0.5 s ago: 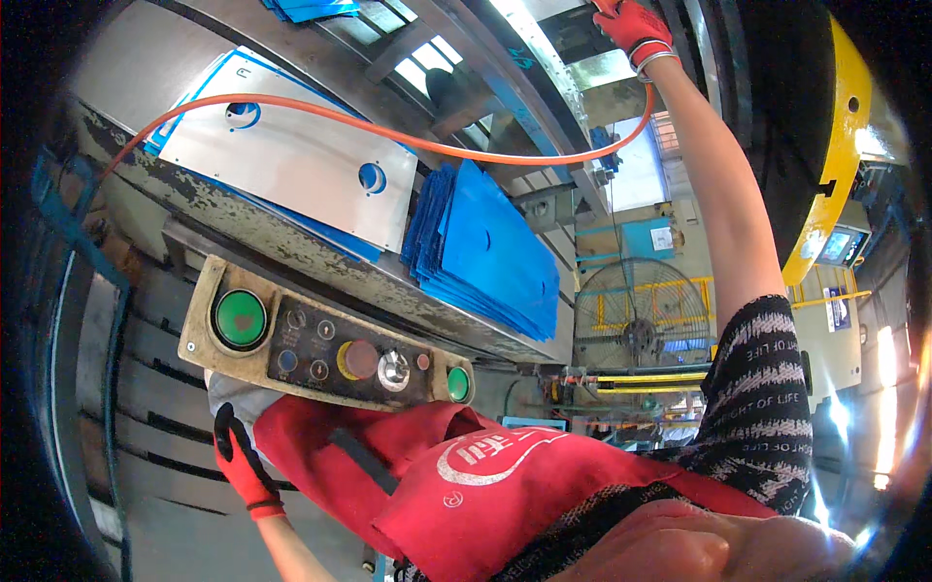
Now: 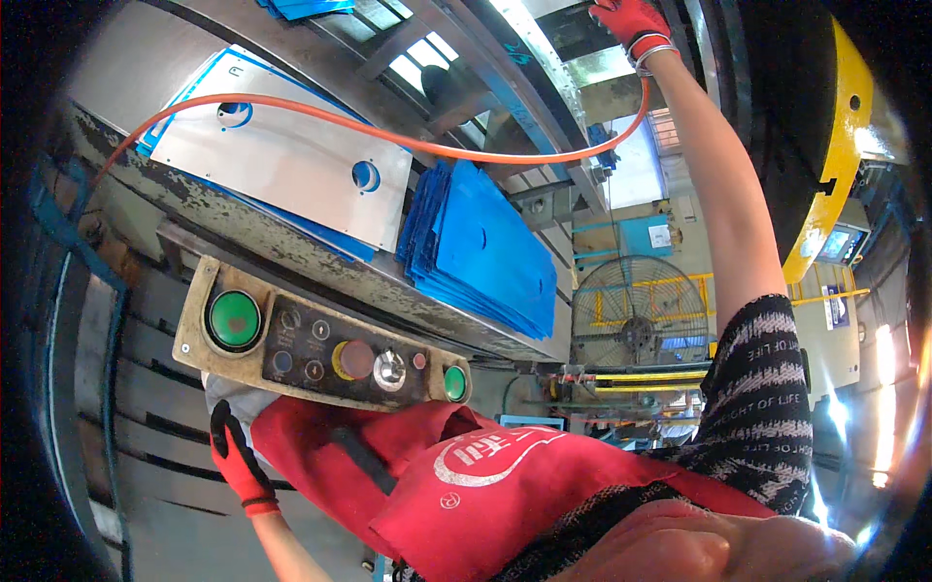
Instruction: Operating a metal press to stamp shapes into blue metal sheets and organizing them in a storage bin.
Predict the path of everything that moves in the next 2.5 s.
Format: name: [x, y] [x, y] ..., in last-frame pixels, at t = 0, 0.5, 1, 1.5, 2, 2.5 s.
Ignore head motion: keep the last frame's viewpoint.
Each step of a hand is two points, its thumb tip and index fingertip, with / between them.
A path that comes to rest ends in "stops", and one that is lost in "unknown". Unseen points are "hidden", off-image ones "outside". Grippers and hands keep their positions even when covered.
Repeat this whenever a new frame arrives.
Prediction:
orange air blow gun with hose: [604, 4] [598, 2] outside [602, 2] [608, 2] [584, 69]
right hand: [597, 9]/outside [592, 4]/outside [588, 2]/outside [594, 12]/outside [598, 19]/[602, 6] [572, 107]/[622, 2]

